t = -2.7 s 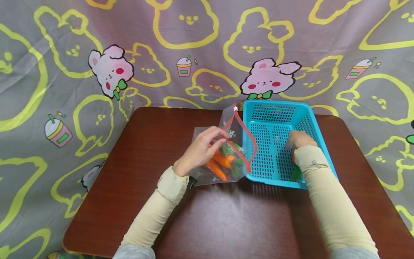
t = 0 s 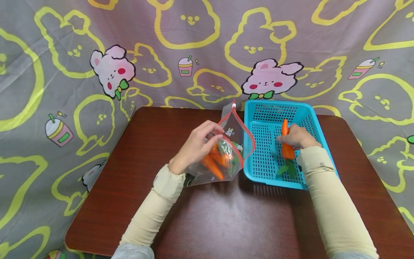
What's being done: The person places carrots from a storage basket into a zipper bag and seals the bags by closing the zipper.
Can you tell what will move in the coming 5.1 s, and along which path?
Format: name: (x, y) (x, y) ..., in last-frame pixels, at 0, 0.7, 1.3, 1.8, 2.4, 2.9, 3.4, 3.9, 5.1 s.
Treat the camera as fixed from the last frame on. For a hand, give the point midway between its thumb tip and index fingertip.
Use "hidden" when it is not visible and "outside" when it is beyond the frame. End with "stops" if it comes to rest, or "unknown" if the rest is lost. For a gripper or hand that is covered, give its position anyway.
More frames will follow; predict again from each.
orange carrot with green leaves: (287, 143) (286, 133) (286, 124) (288, 119) (289, 108) (290, 101) (292, 94) (279, 98) (246, 113)
right hand: (284, 137) (286, 125) (288, 115) (289, 110) (292, 99) (290, 91) (298, 82) (288, 88) (247, 112)

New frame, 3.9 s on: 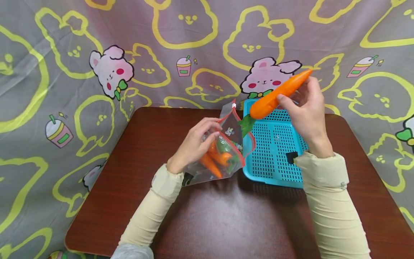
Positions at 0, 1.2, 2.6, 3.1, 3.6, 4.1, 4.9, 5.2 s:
orange carrot with green leaves: (277, 96) (244, 112) (231, 123) (230, 129) (229, 134) (237, 146) (232, 146) (218, 155)
left hand: (220, 132) (218, 132) (219, 131) (219, 133) (221, 133) (220, 132) (208, 130) (195, 129)
right hand: (285, 86) (246, 111) (237, 121) (238, 125) (234, 133) (239, 131) (243, 110) (227, 117)

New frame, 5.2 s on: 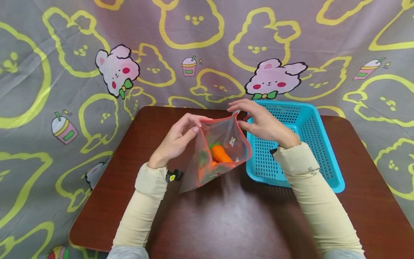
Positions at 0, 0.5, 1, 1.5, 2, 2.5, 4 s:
clear zipper bag with red zip and cartoon print: (215, 150) (207, 149) (202, 146) (195, 143) (195, 143) (198, 141) (203, 143)
orange carrot with green leaves: (222, 155) (210, 155) (209, 154) (206, 155) (204, 157) (206, 155) (215, 162)
left hand: (200, 128) (185, 125) (176, 147) (152, 125) (151, 113) (146, 102) (239, 121)
right hand: (232, 117) (227, 118) (229, 110) (234, 114) (237, 124) (240, 119) (240, 124)

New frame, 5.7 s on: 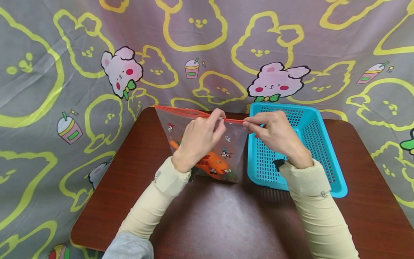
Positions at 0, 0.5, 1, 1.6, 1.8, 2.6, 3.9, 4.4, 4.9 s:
clear zipper bag with red zip and cartoon print: (204, 146) (205, 146) (205, 146) (205, 146) (205, 146) (205, 146) (191, 146) (192, 145) (197, 147)
orange carrot with green leaves: (215, 161) (213, 161) (213, 159) (212, 159) (212, 159) (212, 159) (200, 160) (199, 158) (201, 157)
left hand: (222, 121) (210, 119) (196, 116) (179, 115) (174, 113) (158, 112) (152, 132) (151, 135) (165, 155)
right hand: (242, 125) (243, 125) (246, 125) (246, 125) (247, 125) (246, 124) (227, 141) (216, 154) (221, 152)

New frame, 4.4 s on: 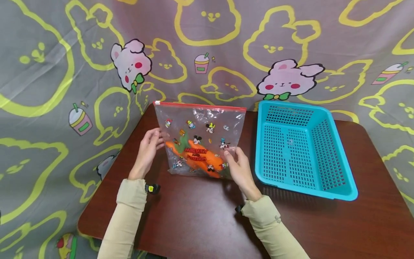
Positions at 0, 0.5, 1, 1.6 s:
clear zipper bag with red zip and cartoon print: (201, 141) (205, 143) (206, 149) (208, 149)
orange carrot with green leaves: (207, 155) (209, 154) (216, 148) (221, 146)
left hand: (159, 130) (172, 151) (174, 151) (176, 152)
right hand: (225, 151) (229, 149) (232, 154) (232, 160)

